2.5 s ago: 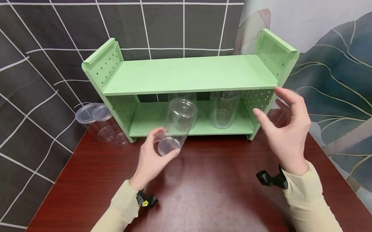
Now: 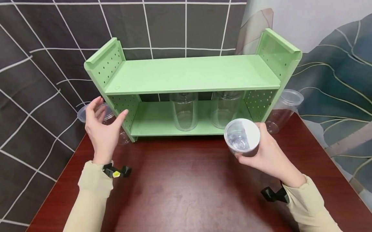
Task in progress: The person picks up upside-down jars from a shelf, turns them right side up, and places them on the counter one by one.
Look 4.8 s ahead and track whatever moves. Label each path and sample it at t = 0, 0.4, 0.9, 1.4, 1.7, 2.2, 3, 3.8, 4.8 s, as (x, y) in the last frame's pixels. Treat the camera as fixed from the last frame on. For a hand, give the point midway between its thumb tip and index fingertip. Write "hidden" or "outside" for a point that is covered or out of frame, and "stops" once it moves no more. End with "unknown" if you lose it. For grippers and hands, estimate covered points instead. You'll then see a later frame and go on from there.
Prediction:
clear plastic jar with lid: (242, 138) (258, 131) (298, 125) (307, 126) (299, 128) stops
left hand: (114, 104) (115, 98) (110, 96) stops
right hand: (246, 142) (255, 137) (289, 133) (309, 128) (301, 131) (301, 131) (327, 102) (266, 109) (197, 126)

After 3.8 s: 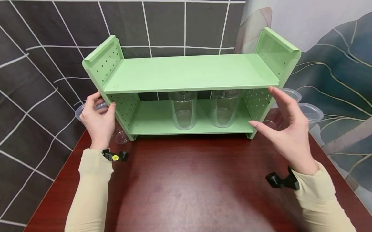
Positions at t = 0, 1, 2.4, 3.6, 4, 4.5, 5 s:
clear plastic jar with lid: (184, 111) (184, 111) (184, 112) (188, 125) (188, 129) (186, 128) (165, 120)
left hand: (109, 96) (108, 96) (107, 96) (172, 137) (180, 145) (176, 143) (149, 131)
right hand: (265, 108) (196, 125) (188, 114) (193, 133) (193, 137) (195, 137) (225, 121)

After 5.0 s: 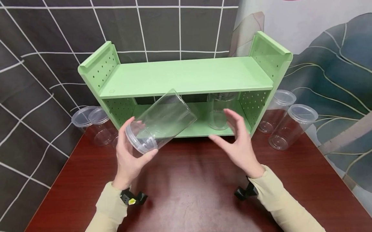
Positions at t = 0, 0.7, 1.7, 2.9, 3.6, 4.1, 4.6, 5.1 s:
clear plastic jar with lid: (162, 123) (142, 133) (77, 142) (88, 148) stops
left hand: (146, 135) (119, 134) (64, 136) (77, 141) (71, 125) (131, 129) (184, 136) (213, 130)
right hand: (222, 124) (269, 94) (270, 94) (269, 95) stops

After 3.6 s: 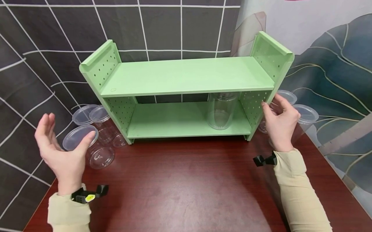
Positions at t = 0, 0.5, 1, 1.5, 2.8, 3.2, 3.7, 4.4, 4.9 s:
clear plastic jar with lid: (221, 111) (221, 111) (221, 111) (221, 111) (221, 111) (219, 114) (215, 121) (203, 127) (198, 130)
left hand: (72, 123) (132, 128) (185, 136) (214, 129) (219, 115) (217, 120) (213, 129) (203, 136) (200, 141)
right hand: (270, 96) (269, 96) (270, 97) (269, 97) (269, 98) (269, 98) (269, 98) (274, 101) (231, 130)

